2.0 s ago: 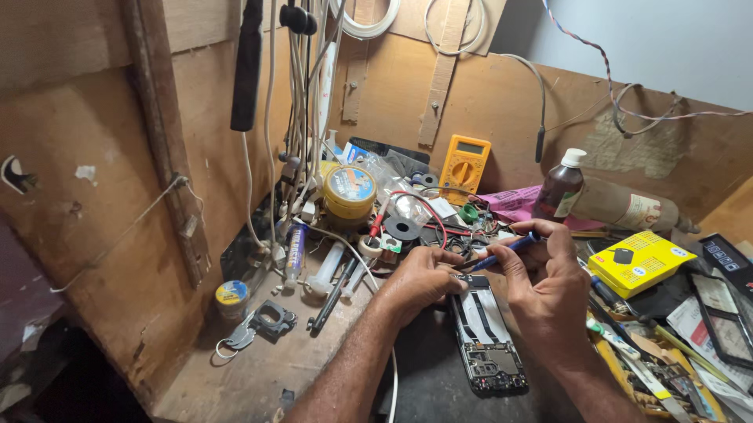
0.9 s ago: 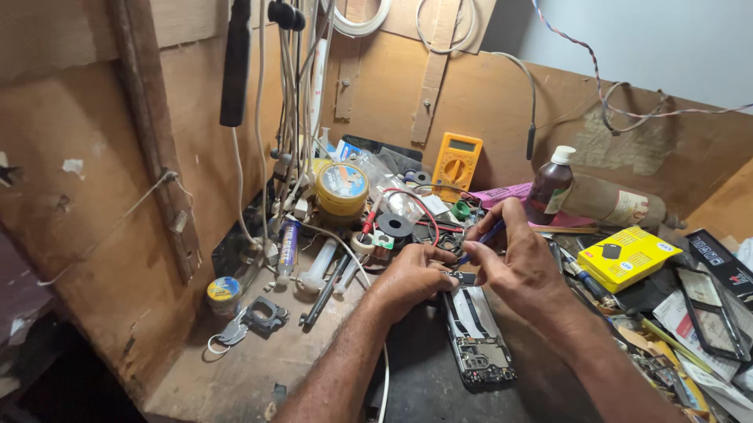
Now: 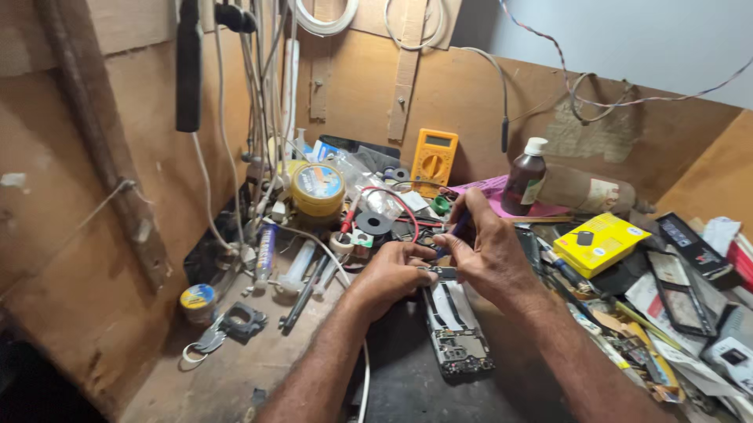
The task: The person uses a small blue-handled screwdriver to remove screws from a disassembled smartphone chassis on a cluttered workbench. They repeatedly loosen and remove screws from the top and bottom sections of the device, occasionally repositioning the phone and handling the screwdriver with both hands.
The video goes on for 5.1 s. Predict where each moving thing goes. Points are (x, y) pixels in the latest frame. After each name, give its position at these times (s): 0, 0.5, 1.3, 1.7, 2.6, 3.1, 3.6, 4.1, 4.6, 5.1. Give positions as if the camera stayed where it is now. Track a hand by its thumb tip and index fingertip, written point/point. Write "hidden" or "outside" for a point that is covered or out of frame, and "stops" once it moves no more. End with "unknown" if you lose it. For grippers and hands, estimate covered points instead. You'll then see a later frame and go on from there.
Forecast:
blue-handled screwdriver: (454, 233) (462, 233) (449, 229) (448, 223) (443, 220) (444, 224) (530, 265) (487, 293) (492, 293) (490, 261)
disassembled smartphone chassis: (455, 323) (455, 323) (445, 327) (443, 317) (446, 313) (446, 319) (446, 320) (429, 283) (440, 259) (468, 308)
left hand: (433, 280)/(436, 260) (433, 280)/(435, 258) (430, 281)/(434, 256) (429, 274)/(430, 251) (426, 274)/(433, 246) (432, 273)/(435, 247) (435, 274)/(426, 245) (419, 244)/(408, 210) (402, 242)/(403, 239) (454, 288)/(453, 285)
right hand: (442, 234)/(455, 215) (446, 236)/(468, 222) (435, 234)/(458, 219) (434, 231)/(451, 206) (430, 221)/(449, 197) (434, 228)/(447, 203) (509, 250)/(539, 238) (479, 287)/(486, 282) (488, 286)/(490, 255) (465, 289)/(465, 259)

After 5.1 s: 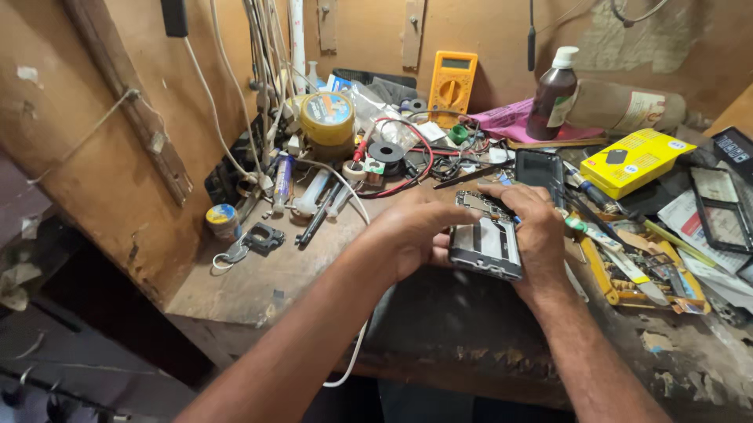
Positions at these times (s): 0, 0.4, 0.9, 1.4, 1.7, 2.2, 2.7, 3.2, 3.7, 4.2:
blue-handled screwdriver: (508, 188) (503, 207) (493, 195) (494, 196) (494, 196) (495, 184) (496, 190) (500, 186) (506, 174) (509, 171)
disassembled smartphone chassis: (485, 236) (454, 224) (446, 234) (445, 227) (443, 226) (442, 241) (442, 234) (442, 239) (439, 247) (439, 249)
left hand: (470, 217)/(470, 215) (452, 198)/(453, 201) (439, 208)/(435, 176) (439, 204)/(426, 172) (440, 203)/(426, 172) (438, 213)/(424, 180) (433, 213)/(413, 174) (439, 214)/(428, 181) (436, 218)/(424, 185) (437, 218)/(424, 188)
right hand: (481, 217)/(482, 187) (493, 212)/(504, 186) (487, 218)/(497, 211) (487, 212)/(496, 209) (488, 212)/(497, 211) (485, 224)/(491, 222) stops

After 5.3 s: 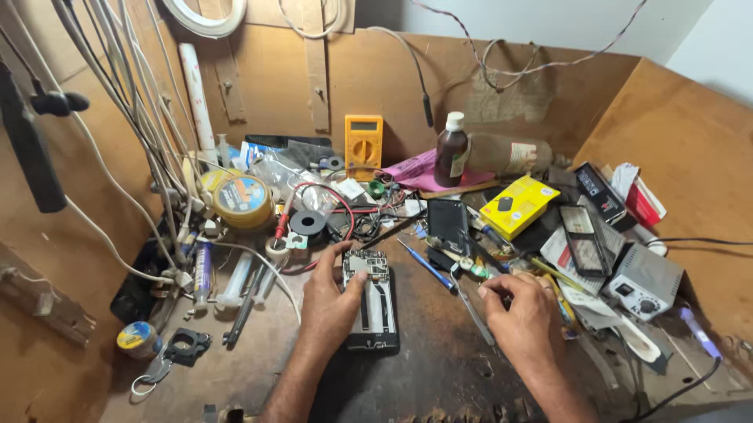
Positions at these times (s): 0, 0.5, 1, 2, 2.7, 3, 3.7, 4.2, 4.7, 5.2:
disassembled smartphone chassis: (371, 301) (371, 300) (371, 301) (370, 301) (372, 306) (376, 306) (378, 307) (379, 306) (378, 310) (378, 314)
black motherboard cover plate: (440, 258) (440, 258) (440, 258) (450, 249) (424, 257) (395, 266) (383, 268) (382, 267) (383, 271) (385, 274)
green and white tube: (473, 268) (470, 267) (510, 252) hidden hidden (508, 266) stops
left hand: (364, 272)/(351, 242) (363, 273)/(351, 243) (364, 272)/(352, 242) (365, 271)/(351, 242) (371, 276)/(364, 247) (354, 258)/(368, 268) (353, 253)/(366, 259) (355, 252)/(370, 265) (375, 268)/(381, 259) (366, 252)/(377, 271)
right hand: (486, 290)/(494, 291) (477, 279)/(483, 263) (516, 263)/(528, 256) (448, 259)/(469, 239) (441, 253)/(437, 244) (413, 259)/(409, 251) (399, 259)/(397, 251) (401, 262)/(402, 253) (395, 258)/(394, 265) (395, 263)/(395, 269)

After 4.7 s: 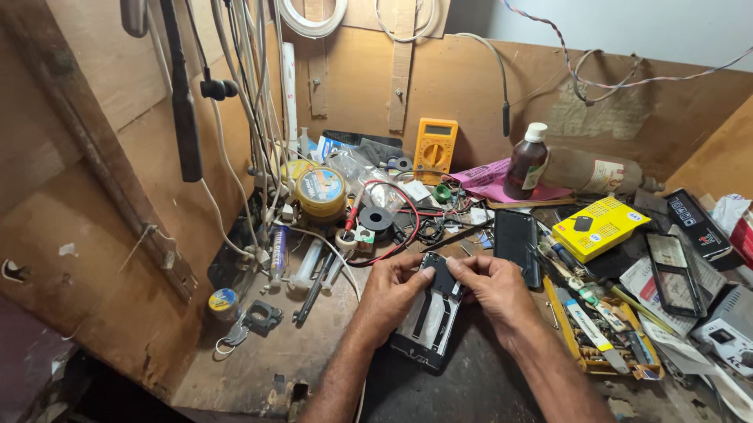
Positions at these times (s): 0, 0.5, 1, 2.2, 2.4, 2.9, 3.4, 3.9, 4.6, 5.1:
left hand: (432, 272)/(438, 264) (425, 256)/(433, 275) (425, 255)/(429, 263) (424, 265)/(426, 265) (424, 267)/(426, 264) (431, 275)/(430, 250) (426, 273)/(423, 251) (419, 269)/(422, 248) (435, 289)/(425, 244) (435, 285)/(421, 244)
right hand: (452, 265)/(450, 272) (452, 270)/(450, 276) (450, 273)/(446, 276) (451, 278)/(448, 274) (462, 276)/(449, 276) (448, 288)/(448, 280) (470, 273)/(452, 270) (455, 282)/(448, 271) stops

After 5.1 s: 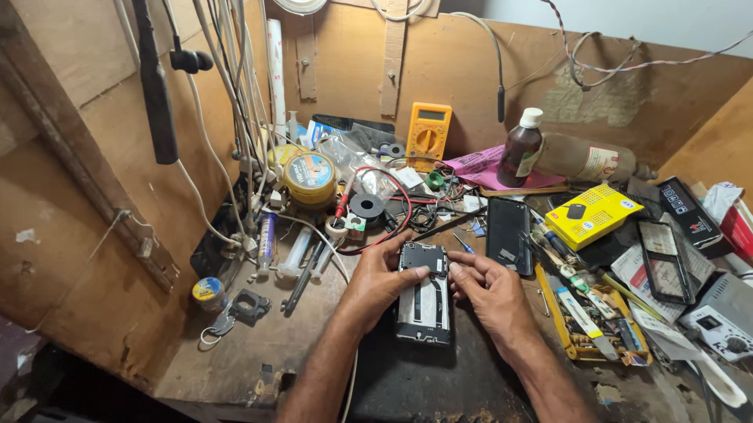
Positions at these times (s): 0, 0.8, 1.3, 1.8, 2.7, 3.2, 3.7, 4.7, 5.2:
left hand: (427, 273)/(413, 233) (433, 272)/(419, 233) (426, 268)/(416, 230) (422, 267)/(415, 230) (422, 263)/(412, 232) (424, 269)/(415, 242) (413, 265)/(415, 239) (416, 259)/(413, 245) (424, 263)/(420, 251)
right hand: (452, 271)/(446, 257) (448, 273)/(450, 256) (449, 269)/(442, 269) (440, 272)/(437, 277) (449, 266)/(440, 273) (475, 265)/(466, 264) (525, 288)/(520, 288) (437, 277)/(438, 277) (438, 248)/(435, 261)

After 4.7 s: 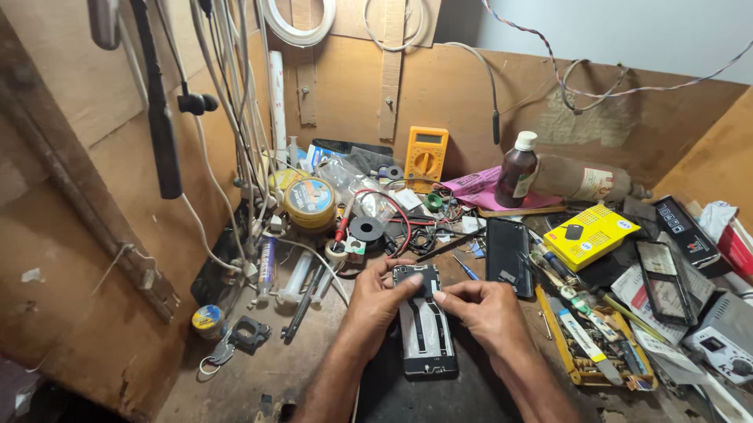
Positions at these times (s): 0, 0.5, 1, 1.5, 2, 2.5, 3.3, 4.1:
black motherboard cover plate: (418, 280) (420, 283) (423, 285) (422, 284) (422, 282) (420, 279) (430, 294) (430, 291)
right hand: (438, 297)/(439, 297) (438, 268)/(436, 282) (441, 272)/(440, 283) (450, 268)/(440, 286) (438, 293)/(435, 289) (446, 291)/(443, 282) (518, 331)/(528, 323) (519, 319)/(532, 312)

